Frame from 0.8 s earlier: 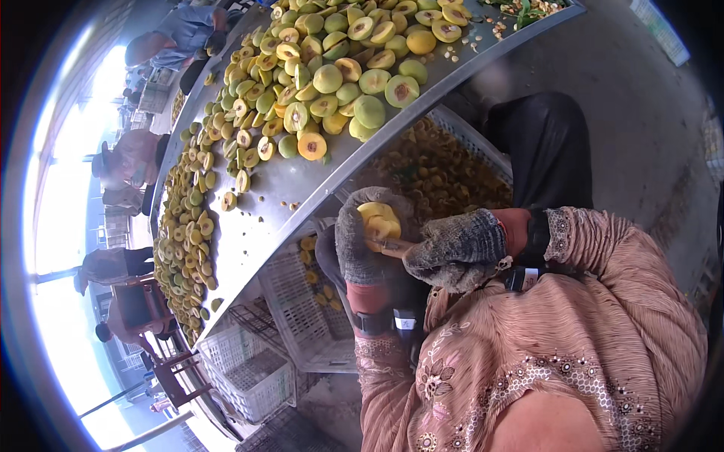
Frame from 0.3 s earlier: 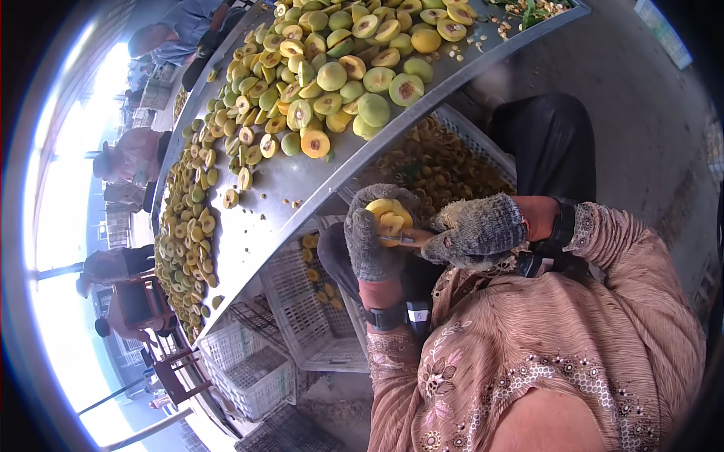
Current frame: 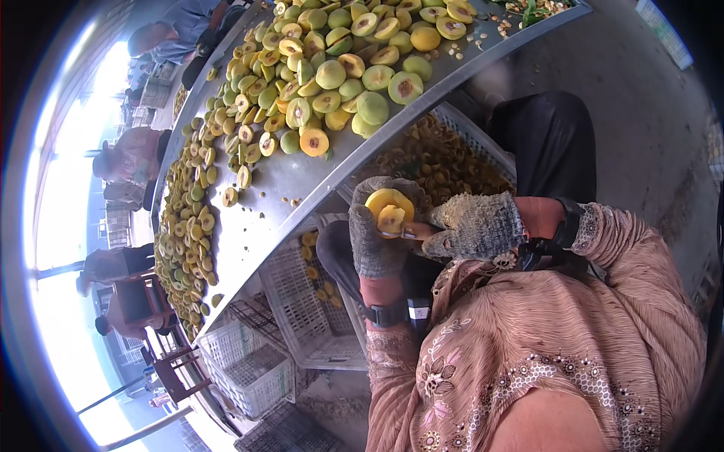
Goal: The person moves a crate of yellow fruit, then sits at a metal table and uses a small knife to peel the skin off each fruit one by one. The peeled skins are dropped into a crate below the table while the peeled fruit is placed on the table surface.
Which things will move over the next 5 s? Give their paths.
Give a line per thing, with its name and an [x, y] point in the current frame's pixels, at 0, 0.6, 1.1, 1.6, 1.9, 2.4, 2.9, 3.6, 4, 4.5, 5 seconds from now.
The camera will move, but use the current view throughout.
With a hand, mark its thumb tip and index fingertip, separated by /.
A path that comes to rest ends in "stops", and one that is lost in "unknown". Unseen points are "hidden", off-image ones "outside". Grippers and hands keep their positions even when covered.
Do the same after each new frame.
small wooden-handled knife: [414, 231] [414, 229] [416, 236] [413, 233] [409, 233] [405, 231] [407, 233] [413, 241] [426, 234] [432, 241] [435, 204]
yellow fruit half: [389, 211] [387, 215] [379, 219] [380, 222] [381, 221] [380, 218] [382, 223] [392, 219] [400, 215] [415, 216] [376, 215]
left hand: [355, 210]/[385, 183] [359, 212]/[375, 189] [336, 219]/[368, 200] [335, 226]/[368, 203] [340, 225]/[368, 203] [333, 230]/[369, 205] [335, 232]/[369, 208] [343, 218]/[377, 204] [352, 210]/[392, 195] [361, 215]/[406, 194] [324, 223]/[364, 196]
right hand: [428, 248]/[428, 243] [427, 240]/[432, 255] [428, 255]/[428, 244] [424, 253]/[428, 253] [411, 250]/[409, 244] [406, 252]/[410, 244] [415, 255]/[422, 261] [429, 242]/[417, 249] [435, 255]/[435, 245] [458, 249]/[425, 253] [444, 222]/[446, 225]

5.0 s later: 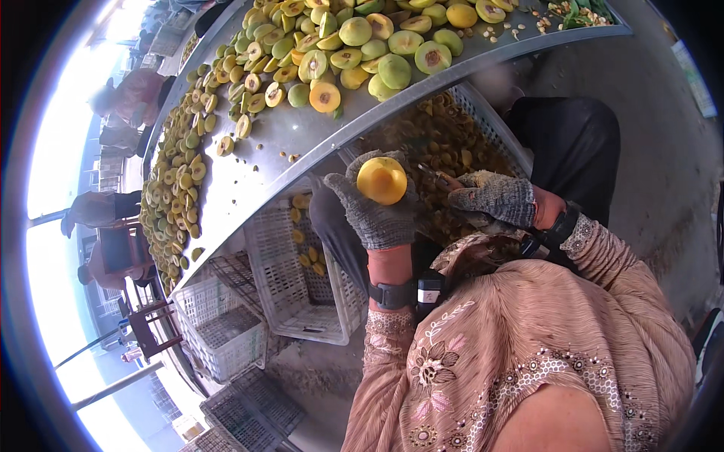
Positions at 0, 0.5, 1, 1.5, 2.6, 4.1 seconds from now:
small wooden-handled knife: [446, 181] [463, 162] [457, 160] [399, 168] [414, 198] [422, 211]
orange-yellow fruit half: [325, 97] [325, 97] [319, 102] [360, 148] [402, 176] [417, 173]
left hand: [324, 182]/[371, 159] [257, 188]/[232, 187] [322, 96]/[311, 94] [337, 143]/[343, 129] [381, 154]/[393, 144] [356, 162]/[395, 140]
right hand: [452, 201]/[453, 205] [461, 177]/[470, 192] [458, 177]/[460, 187] [405, 190]/[413, 188] [429, 224]/[400, 209] [453, 268]/[426, 258]

